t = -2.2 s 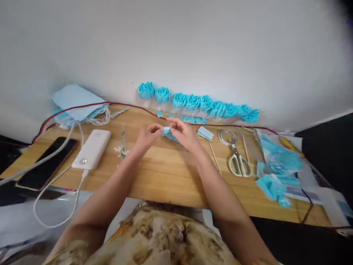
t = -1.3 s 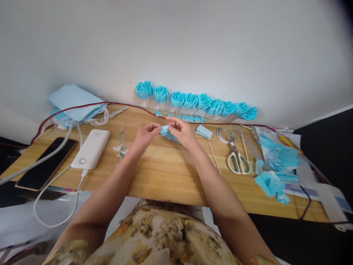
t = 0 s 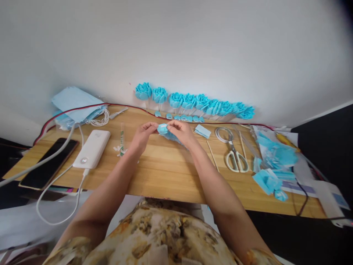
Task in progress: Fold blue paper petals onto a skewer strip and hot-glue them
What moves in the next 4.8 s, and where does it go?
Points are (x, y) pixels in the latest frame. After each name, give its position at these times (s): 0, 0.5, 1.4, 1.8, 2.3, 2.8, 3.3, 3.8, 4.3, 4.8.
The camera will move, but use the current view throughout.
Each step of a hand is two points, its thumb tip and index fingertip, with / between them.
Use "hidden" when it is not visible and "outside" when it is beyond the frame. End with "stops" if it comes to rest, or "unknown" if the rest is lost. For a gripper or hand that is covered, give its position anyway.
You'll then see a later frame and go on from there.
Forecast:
long strip of blue paper petals: (167, 132) (166, 133) (167, 133) (166, 132) (167, 132) (164, 133) (197, 151) stops

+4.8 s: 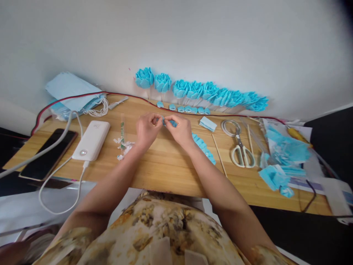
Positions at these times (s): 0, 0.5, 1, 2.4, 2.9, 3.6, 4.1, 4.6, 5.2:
long strip of blue paper petals: (201, 145) (167, 121) (169, 121) (167, 123) (167, 122) (179, 129) (179, 130) (177, 128) (194, 138)
left hand: (159, 119)/(160, 122) (157, 117)/(158, 120) (121, 140)/(122, 142) (157, 116)/(159, 113) (157, 116)/(156, 115) (146, 112)/(147, 111) (146, 112)/(147, 110) (147, 114)/(148, 112) (150, 112)/(150, 113)
right hand: (165, 121)/(162, 122) (170, 117)/(167, 118) (170, 117)/(168, 117) (169, 118)/(166, 119) (172, 113)/(168, 107) (244, 139)/(240, 137) (239, 137)/(238, 136) (251, 136)/(244, 135) (159, 112)/(157, 116)

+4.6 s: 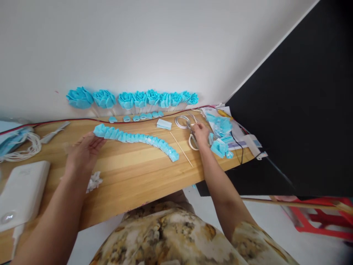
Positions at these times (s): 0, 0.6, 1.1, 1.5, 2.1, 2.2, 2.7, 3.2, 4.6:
long strip of blue paper petals: (138, 138) (152, 142) (147, 142) (147, 142) (147, 142) (147, 142) (126, 139) (122, 140) (126, 138)
left hand: (99, 134)/(99, 132) (100, 132)/(102, 132) (100, 133)/(102, 133) (100, 133)/(103, 133) (101, 132)/(105, 134) (101, 132)/(105, 134) (106, 133)/(109, 134) stops
right hand: (198, 125)/(195, 126) (110, 129)/(109, 133) (106, 131)/(107, 137) (106, 131)/(109, 138) (105, 134)/(105, 137) (105, 134)/(104, 138) (116, 129)/(110, 120) (113, 133)/(114, 133) (117, 127)/(117, 130)

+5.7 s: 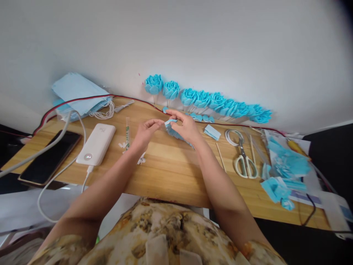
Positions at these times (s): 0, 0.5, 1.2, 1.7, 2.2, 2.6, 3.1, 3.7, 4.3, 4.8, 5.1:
long strip of blue paper petals: (173, 130) (172, 131) (204, 150) (204, 149) (167, 131) (167, 131) (167, 131) (167, 131) (168, 132) (169, 132) (178, 134)
right hand: (171, 123)/(164, 112) (171, 124)/(163, 111) (165, 122)/(162, 124) (165, 123)/(162, 125) (165, 123)/(162, 125) (166, 124)/(162, 126) (166, 123)/(162, 125) (165, 124)/(163, 126) (166, 125)/(163, 127) (167, 125)/(163, 128) (174, 119)/(169, 115)

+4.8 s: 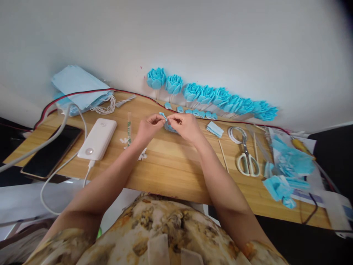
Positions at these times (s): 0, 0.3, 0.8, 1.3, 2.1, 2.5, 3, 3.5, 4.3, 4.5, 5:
long strip of blue paper petals: (171, 128) (181, 131) (180, 132) (179, 132) (176, 130) (175, 129) (174, 130) (171, 126) (171, 128) stops
right hand: (170, 121)/(165, 124) (177, 115)/(172, 110) (175, 120)/(167, 110) (173, 121)/(165, 112) (174, 120)/(167, 110) (173, 120)/(166, 110) (172, 121)/(165, 111) (170, 117)/(168, 121) (168, 120)/(165, 124) stops

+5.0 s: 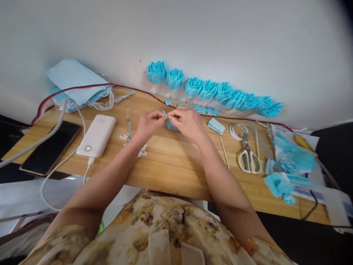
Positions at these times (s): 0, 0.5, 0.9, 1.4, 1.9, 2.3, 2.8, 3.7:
long strip of blue paper petals: (172, 126) (174, 126) (181, 126) (175, 125) (183, 130) stops
small white piece of tape backing: hidden (169, 113) (177, 107) (174, 108) (168, 112) hidden hidden hidden
left hand: (166, 118)/(165, 121) (166, 117)/(165, 119) (155, 113)/(157, 114) (138, 107)/(139, 103) (168, 114)/(168, 112) (132, 126)/(131, 130) (126, 135)/(129, 128) (139, 138)/(139, 125)
right hand: (170, 116)/(166, 121) (172, 114)/(169, 117) (181, 108)/(177, 110) (179, 108)/(175, 111) (171, 112)/(167, 115) (190, 124)/(183, 122) (224, 158)/(217, 154) (232, 162)/(225, 158)

